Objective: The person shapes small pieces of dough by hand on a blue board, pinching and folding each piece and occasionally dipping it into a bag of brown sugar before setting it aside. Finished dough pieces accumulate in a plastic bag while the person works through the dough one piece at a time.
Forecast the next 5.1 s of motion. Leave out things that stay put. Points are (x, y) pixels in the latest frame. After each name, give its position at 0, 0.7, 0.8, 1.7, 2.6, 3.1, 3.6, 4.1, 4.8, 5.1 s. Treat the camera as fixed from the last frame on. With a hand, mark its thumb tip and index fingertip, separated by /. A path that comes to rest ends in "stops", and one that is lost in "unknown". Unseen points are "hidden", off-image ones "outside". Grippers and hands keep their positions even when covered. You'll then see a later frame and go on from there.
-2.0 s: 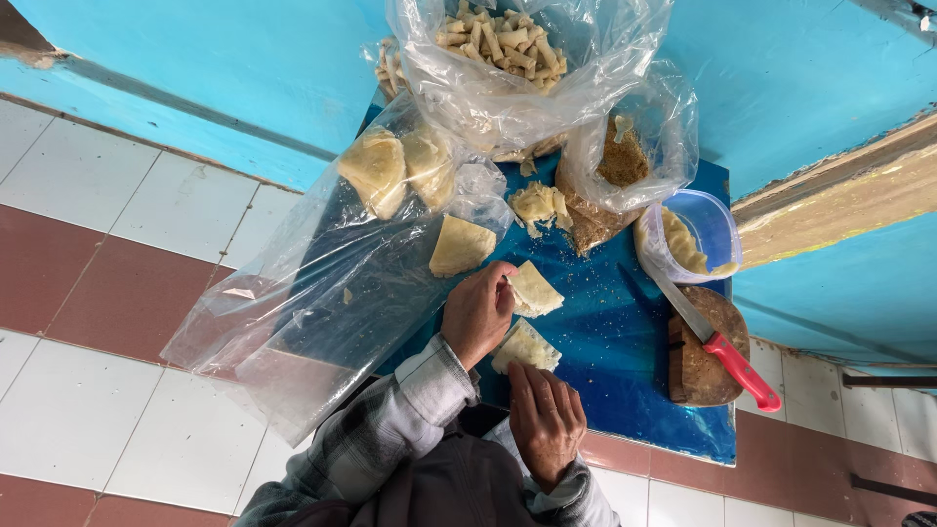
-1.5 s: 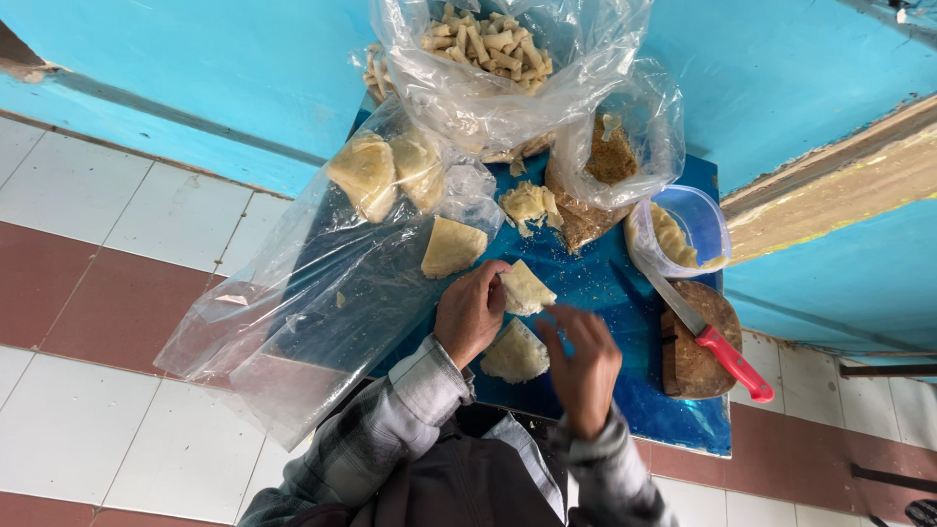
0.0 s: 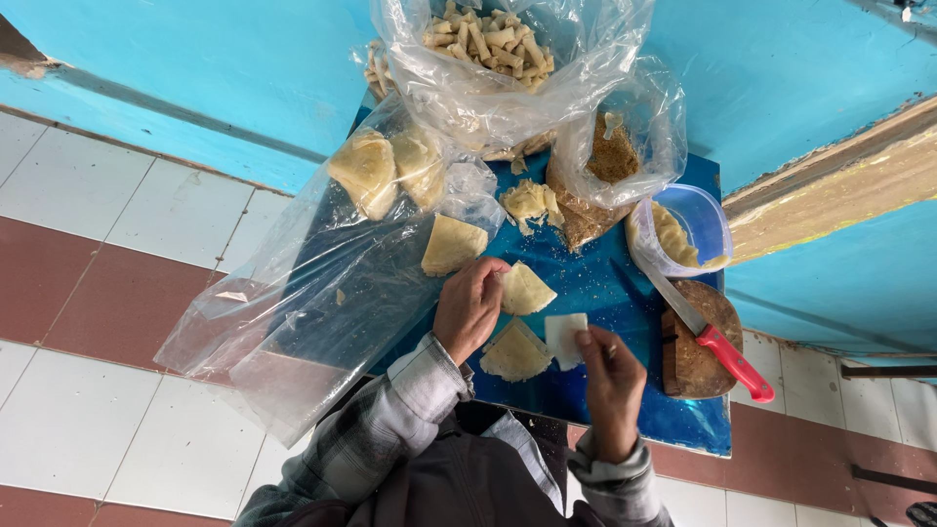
small stack of dough wrappers: (526, 288) (527, 289) (528, 291) (519, 287) (520, 290) (522, 284) (487, 233) (448, 243) stops
fanned stack of dough wrappers: (515, 351) (515, 351) (515, 351) (515, 351) (515, 351) (515, 351) (525, 351) (523, 358) (532, 307) (526, 295)
thin pale dough wrapper: (567, 338) (514, 361) (510, 362) hidden hidden hidden hidden hidden hidden hidden
thin pale dough wrapper: (526, 288) (526, 288) (527, 289) (516, 382) (511, 373) (511, 373) (516, 370) (520, 373) (527, 316) (522, 310)
left hand: (498, 272)/(503, 269) (502, 281)/(507, 272) (512, 284)/(518, 274) (499, 386)/(498, 368) (499, 298)/(485, 284) (510, 279)/(501, 262) (519, 349)/(501, 316) (512, 348)/(506, 334) (506, 295)/(535, 261) (504, 284)/(513, 253)
right hand: (584, 339)/(581, 332) (492, 397)/(508, 364) (510, 377)/(525, 348) (526, 382)/(532, 372) (535, 283)/(543, 267) (523, 272)/(533, 255) (500, 227)/(497, 200) (472, 228)/(461, 201) (550, 281)/(542, 252) (571, 263)/(566, 242)

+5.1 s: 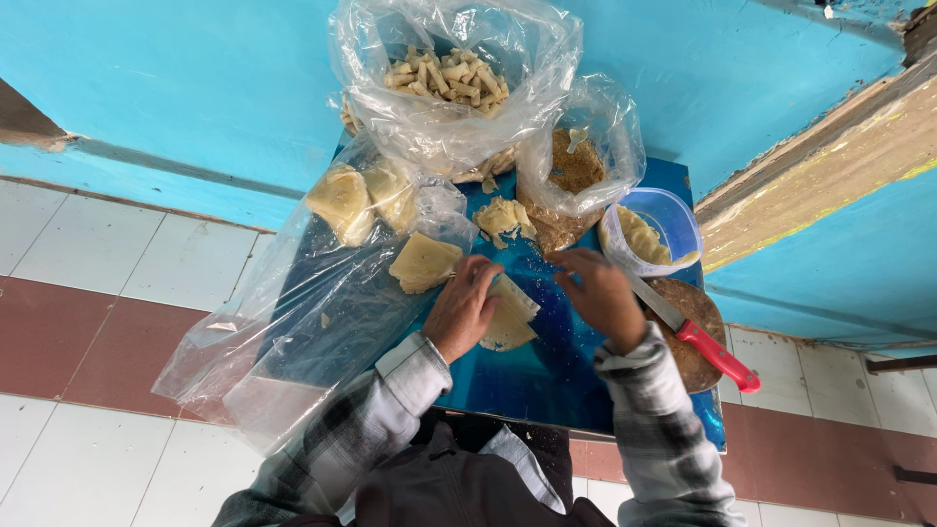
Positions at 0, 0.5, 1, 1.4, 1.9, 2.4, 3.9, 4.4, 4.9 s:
small pale plastic spoon: (575, 141) (575, 141) (575, 141) (575, 141) (575, 141) (575, 141) (588, 159) (589, 163) (572, 172)
left hand: (494, 301)/(498, 270) (501, 340)/(502, 329) (505, 341)/(507, 328) (505, 349)/(503, 335) (506, 347)/(506, 330) (505, 346)/(503, 328) (502, 350)/(502, 337) (495, 349)/(496, 337) (493, 343)/(493, 333)
right hand: (556, 275)/(550, 255) (623, 274)/(643, 261) (630, 263)/(651, 248) (555, 325)/(518, 303) (556, 309)/(514, 287) (586, 259)/(545, 231) (612, 146)/(610, 144) (610, 156)/(604, 153) (581, 156)/(575, 154)

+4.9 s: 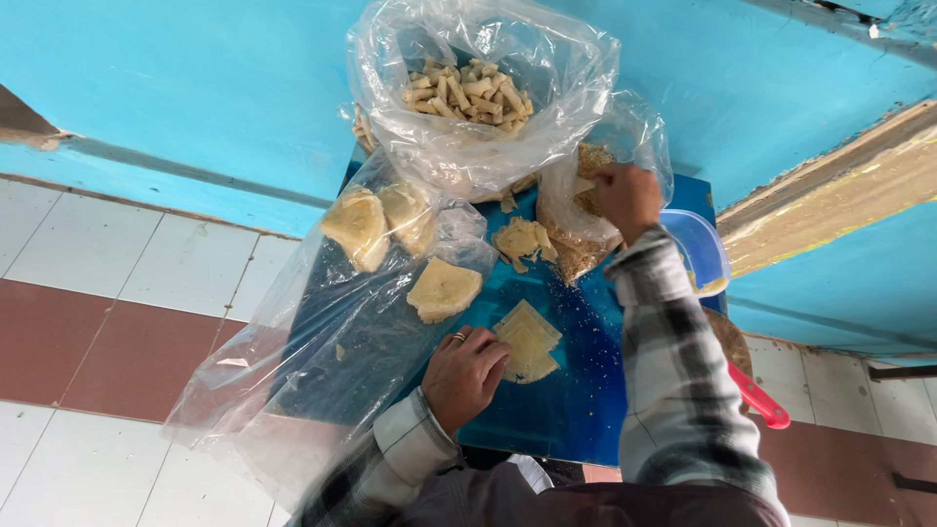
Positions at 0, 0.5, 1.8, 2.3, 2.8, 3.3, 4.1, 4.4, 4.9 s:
small pale plastic spoon: (589, 184) (610, 240) (532, 357) (585, 329) (601, 188) stops
left hand: (507, 363)/(507, 352) (501, 350)/(507, 341) (510, 370)/(509, 345) (490, 361)/(488, 353) (493, 369)/(481, 362) (500, 373)/(491, 372) (509, 375)/(505, 369) (512, 376)/(508, 370) (513, 389)/(520, 368)
right hand: (597, 167)/(591, 165) (645, 246)/(635, 236) (577, 385)/(558, 360) (633, 350)/(614, 338) (618, 214)/(627, 203) (550, 374)/(555, 367) (544, 376)/(555, 366) (547, 376)/(556, 365) (536, 384)/(540, 364)

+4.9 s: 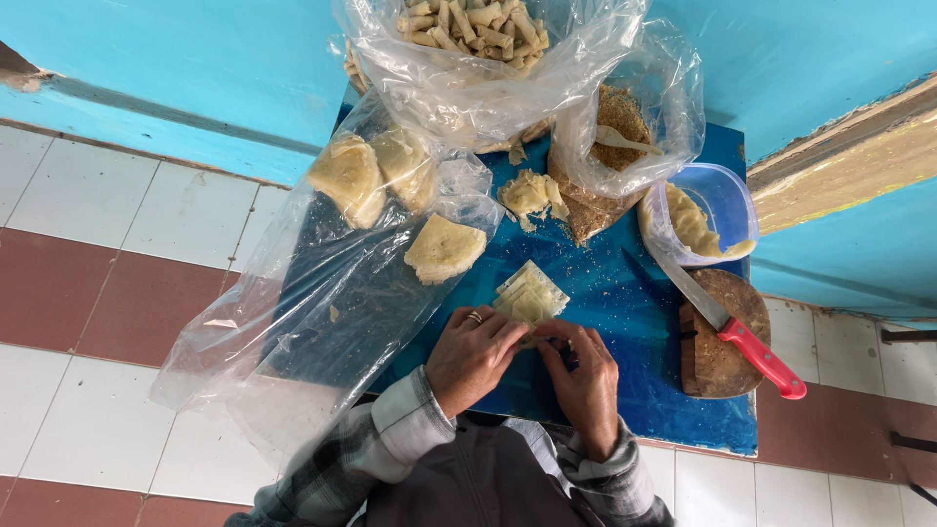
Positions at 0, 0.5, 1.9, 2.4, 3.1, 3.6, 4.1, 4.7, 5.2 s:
thin pale dough wrapper: (530, 315) (527, 307) (528, 295) (525, 291) (526, 287) (528, 285) (529, 276) hidden hidden
left hand: (516, 349)/(524, 329) (510, 322)/(514, 314) (522, 310)/(520, 305) (510, 310)/(514, 304) (510, 309)/(514, 299) (510, 308)/(514, 293) (521, 282)/(518, 281) (520, 301)/(511, 292) (530, 309)/(523, 306)
right hand: (540, 345)/(545, 325) (531, 353)/(529, 320) (535, 327)/(532, 313) (528, 308)/(534, 297) (530, 308)/(538, 297) (543, 308)/(533, 296) (531, 300)/(534, 275) (610, 174)/(607, 158) (701, 210)/(719, 192)

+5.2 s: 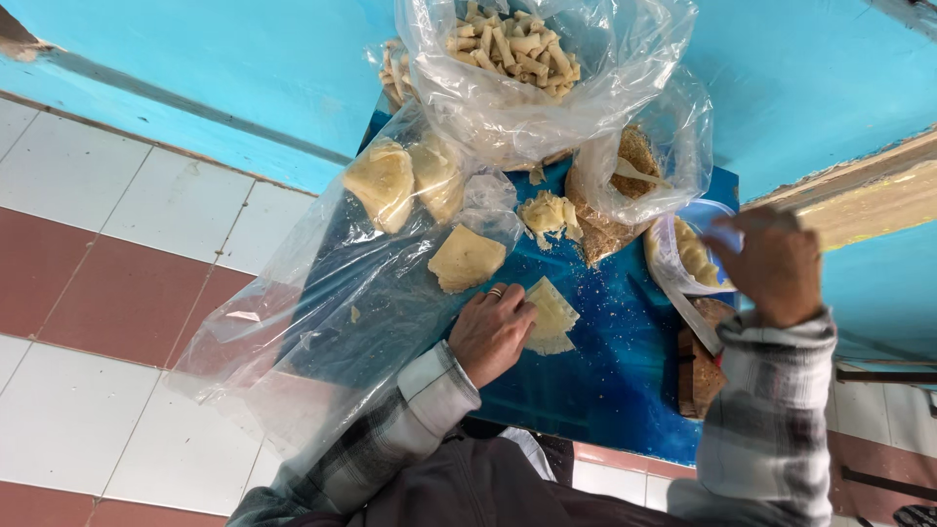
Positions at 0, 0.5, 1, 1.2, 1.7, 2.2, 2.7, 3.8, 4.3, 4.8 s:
small pale plastic spoon: (637, 174) (637, 174) (628, 171) (629, 165) (605, 267) (546, 326) (551, 334) (634, 217) (548, 325) (636, 246)
left hand: (531, 325)/(525, 321) (528, 326)/(522, 321) (525, 322)/(521, 313) (522, 317)/(513, 314) (519, 313)/(513, 300) (515, 315)/(516, 299) (500, 318)/(497, 313) (510, 335)/(503, 331) (505, 327)/(499, 321) (509, 331)/(505, 320)
right hand: (698, 242)/(715, 227) (673, 247)/(688, 234) (623, 168)/(626, 166) (628, 156)/(630, 166) (625, 272)/(622, 267) (573, 338)/(566, 318) (578, 354)/(567, 326) (657, 220)/(657, 213) (581, 347)/(566, 321) (657, 257)/(658, 230)

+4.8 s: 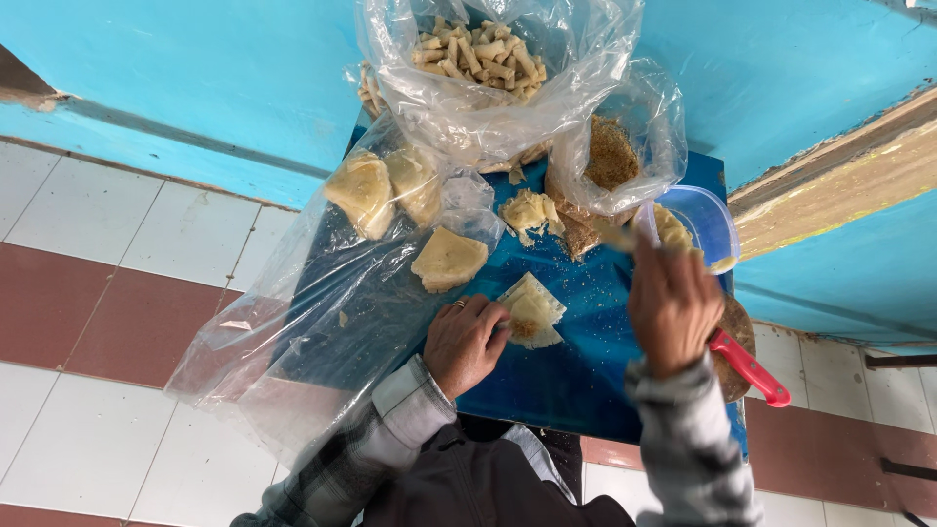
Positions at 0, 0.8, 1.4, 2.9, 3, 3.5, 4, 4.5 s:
small pale plastic spoon: (618, 236) (610, 144) stops
thin pale dough wrapper: (531, 316) (533, 319) (532, 315) (526, 300) (526, 299) (527, 298) (527, 292) (529, 288)
left hand: (506, 331)/(501, 321) (518, 335)/(515, 329) (504, 336)/(513, 330) (513, 313)/(507, 312) (512, 311)/(506, 310) (508, 313)/(510, 309) (509, 309)/(515, 300) (511, 305)/(516, 293)
right hand: (643, 246)/(640, 219) (552, 337)/(562, 333) (527, 356)/(532, 326) (527, 322)/(529, 312) (526, 322)/(529, 316) (532, 319)/(533, 310) (533, 316)/(536, 301) (536, 310)/(534, 293)

